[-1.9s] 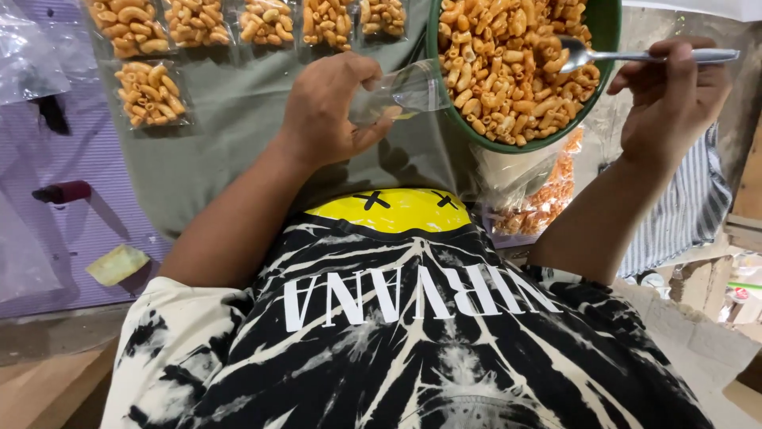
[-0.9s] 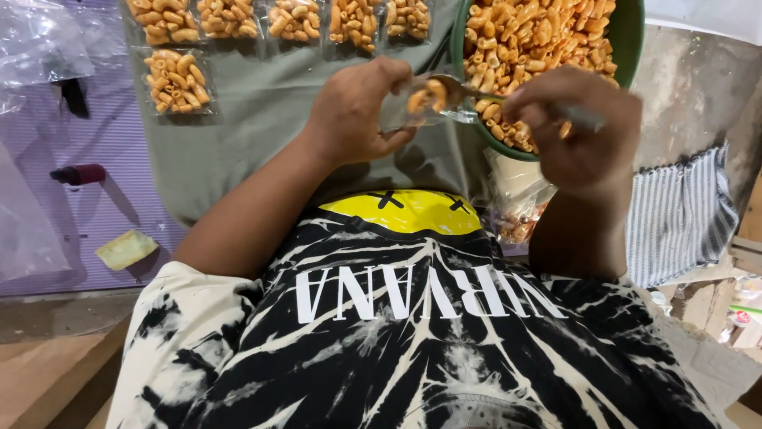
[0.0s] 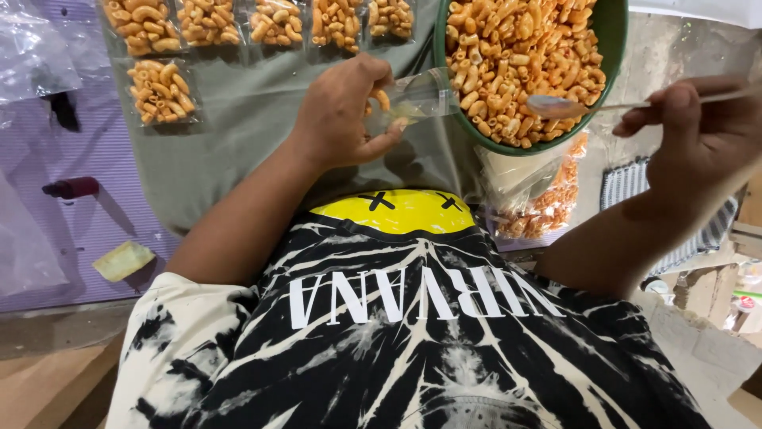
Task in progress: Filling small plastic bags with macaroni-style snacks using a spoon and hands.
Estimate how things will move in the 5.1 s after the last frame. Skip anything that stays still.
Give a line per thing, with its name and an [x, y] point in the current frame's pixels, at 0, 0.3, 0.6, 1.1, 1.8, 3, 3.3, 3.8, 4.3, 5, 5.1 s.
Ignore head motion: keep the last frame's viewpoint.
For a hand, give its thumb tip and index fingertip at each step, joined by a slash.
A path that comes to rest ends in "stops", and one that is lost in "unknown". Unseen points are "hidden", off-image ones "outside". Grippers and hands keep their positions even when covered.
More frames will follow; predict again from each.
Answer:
metal spoon: [637, 104] [628, 81] [631, 70] [629, 60] [626, 63] [466, 71] [469, 78] [478, 97] [466, 73] [472, 61] [472, 61]
small clear plastic snack bag: [407, 98] [405, 95] [406, 91] [406, 89] [402, 89] [386, 77] [391, 81] [386, 97] [390, 85] [378, 53] [379, 53]
left hand: [400, 117]/[387, 87] [398, 117]/[383, 87] [397, 118]/[380, 85] [399, 116]/[382, 83] [402, 116]/[387, 74] [366, 65]/[379, 64] [375, 63]/[378, 66] [376, 64]/[378, 73] [363, 60]/[371, 45] [369, 57]/[373, 26] [361, 51]/[375, 29]
right hand: [686, 79]/[668, 100] [675, 58]/[651, 74] [672, 47]/[650, 63] [670, 42]/[644, 53] [679, 49]/[646, 61] [495, 85]/[479, 78] [497, 84]/[481, 78] [502, 104]/[490, 101] [492, 76]/[478, 78] [504, 74]/[490, 65] [503, 75]/[491, 64]

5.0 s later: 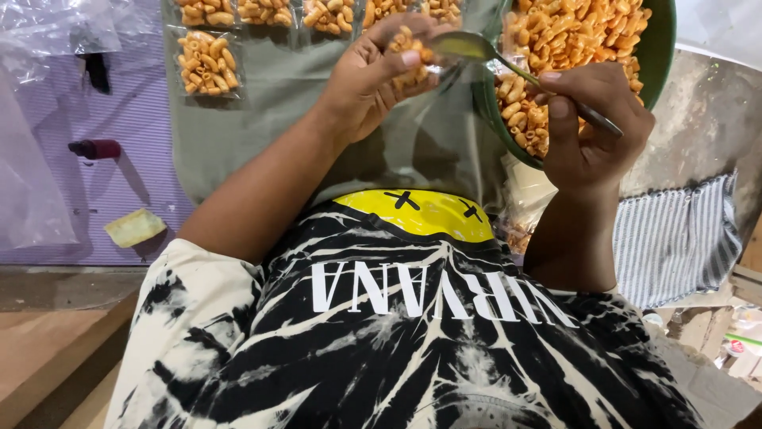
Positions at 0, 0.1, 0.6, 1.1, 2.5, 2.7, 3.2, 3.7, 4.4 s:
metal spoon: [526, 75] [527, 75] [603, 79] [697, 98] [671, 84] [671, 80] [514, 82] [682, 63] [714, 103]
small clear plastic snack bag: [429, 56] [430, 55] [430, 54] [436, 58] [444, 66] [444, 69] [440, 63] [438, 56] [431, 63]
left hand: [419, 58]/[427, 29] [414, 52]/[428, 31] [419, 52]/[434, 37] [426, 55]/[431, 58] [429, 66]/[450, 62] [430, 69]/[450, 61] [436, 85]/[442, 77] [432, 75]/[434, 76] [418, 44]/[441, 62]
right hand: [557, 91]/[544, 81] [557, 92]/[545, 80] [660, 89]/[642, 85] [739, 110]/[713, 103] [719, 95]/[709, 97] [727, 92]/[716, 102] [557, 99]/[541, 102] [741, 85]/[712, 95] outside/[725, 126]

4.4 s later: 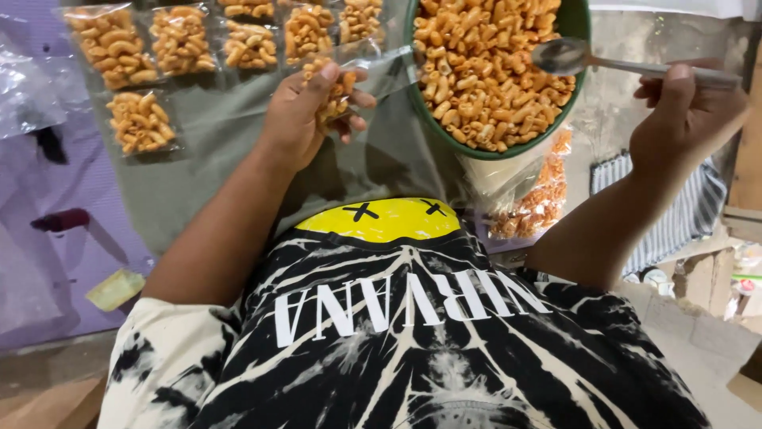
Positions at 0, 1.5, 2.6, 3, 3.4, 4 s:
metal spoon: [631, 67] [597, 62] [454, 83] [465, 103] [473, 103] [430, 118]
left hand: [332, 67]/[363, 78] [337, 78]/[364, 73] [351, 98]/[354, 75] [351, 94]/[359, 85] [351, 93]/[369, 73] [356, 109]/[360, 79]
right hand: [680, 69]/[647, 87] [638, 66]/[640, 64] [498, 105]/[490, 105] [502, 117]/[498, 116] [514, 116]/[508, 117] [467, 137]/[463, 137]

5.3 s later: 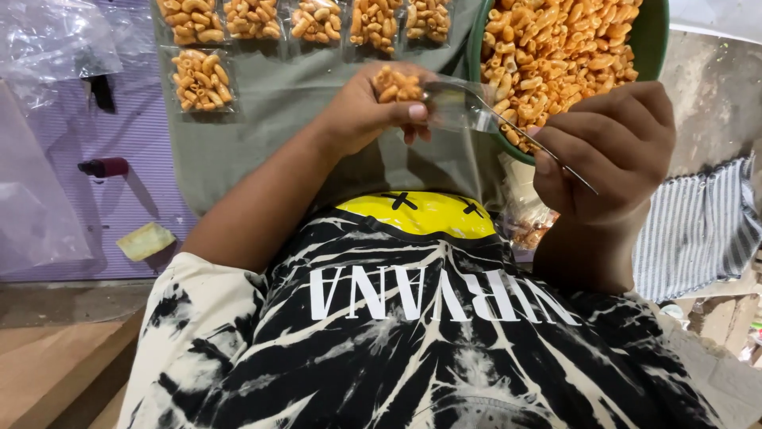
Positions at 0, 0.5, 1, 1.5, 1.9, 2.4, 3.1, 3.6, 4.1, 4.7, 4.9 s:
metal spoon: [512, 127] [494, 118] [676, 78] [707, 87] [682, 77] [659, 72] [657, 70] [693, 84] [654, 78] [672, 63] [603, 52]
small clear plastic snack bag: [423, 94] [418, 80] [406, 70] [411, 78] [412, 75] [415, 75] [412, 74] [419, 76] [416, 75] [424, 78] [423, 80]
left hand: [425, 116]/[436, 90] [424, 107]/[434, 95] [404, 65]/[428, 66] [398, 61]/[428, 63] [397, 58]/[430, 63] [396, 57]/[429, 63] [395, 57]/[430, 63] [402, 69]/[433, 68] [400, 63]/[435, 65] [405, 67]/[436, 69] [405, 69]/[439, 69]
right hand: [541, 148]/[537, 139] [530, 141]/[521, 136] outside/[719, 125] [754, 95]/[710, 101] [728, 86]/[710, 92] [707, 75]/[676, 88] [701, 75]/[671, 84] [744, 89]/[716, 103] [702, 77]/[700, 81] [731, 66]/[733, 68] [666, 38]/[623, 62]

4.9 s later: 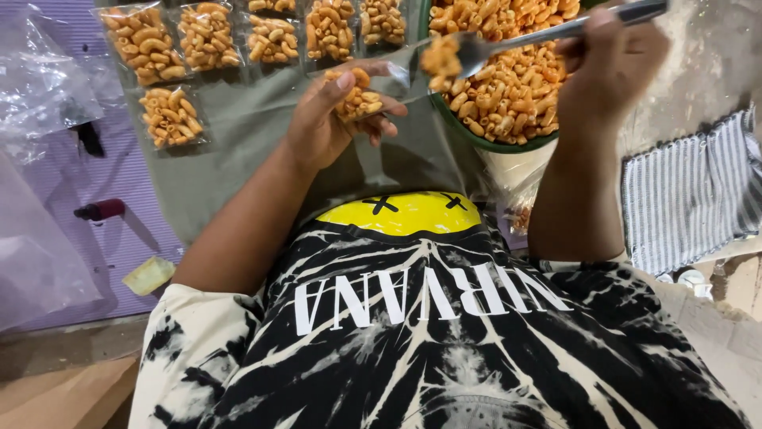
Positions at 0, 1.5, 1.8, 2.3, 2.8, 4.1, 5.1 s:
metal spoon: [550, 33] [542, 74] stops
small clear plastic snack bag: [371, 87] [330, 63] [339, 67] [355, 99] [364, 95] [349, 128] [363, 140]
left hand: [350, 80]/[388, 74] [327, 81]/[355, 50] [309, 64]/[357, 54] [334, 97]/[368, 62] [351, 92]/[355, 77] [353, 100]/[365, 90] [367, 109]/[367, 107]
right hand: [605, 11]/[570, 41] [545, 189]/[546, 196] [407, 215]/[394, 190] [369, 122]/[364, 108] [371, 125]/[392, 113] [369, 129]/[354, 104] [380, 125]/[380, 115]

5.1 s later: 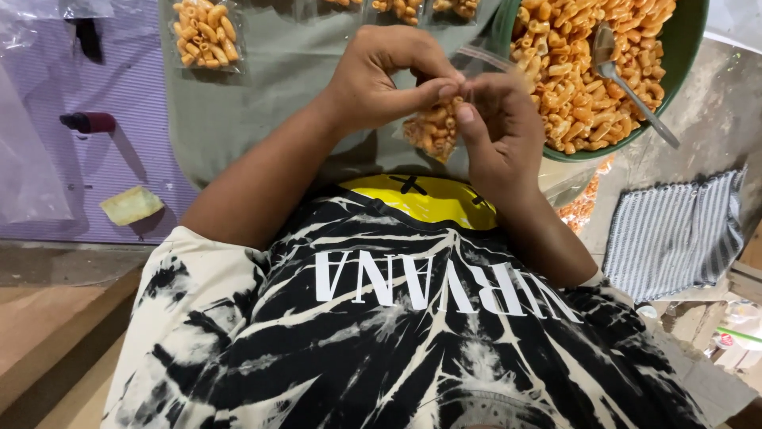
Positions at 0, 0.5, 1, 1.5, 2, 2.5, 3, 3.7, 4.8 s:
small clear plastic snack bag: [442, 119] [437, 133] [408, 170] [427, 212] [440, 220] [440, 221] [425, 187] [277, 67] [254, 38]
left hand: [459, 87]/[459, 86] [459, 96]/[456, 99] [405, 136]/[405, 129] [412, 187]/[418, 180] [419, 199]/[431, 196] [438, 256]/[423, 223] [425, 185]/[431, 185] [261, 77]/[226, 85] [269, 65]/[215, 10]
right hand: [463, 108]/[464, 96] [467, 113]/[452, 104] [424, 148]/[411, 133] [435, 192]/[427, 185] [454, 214]/[443, 205] [461, 228]/[444, 215] [458, 225]/[451, 181] [457, 194]/[450, 174] [494, 207]/[493, 186]

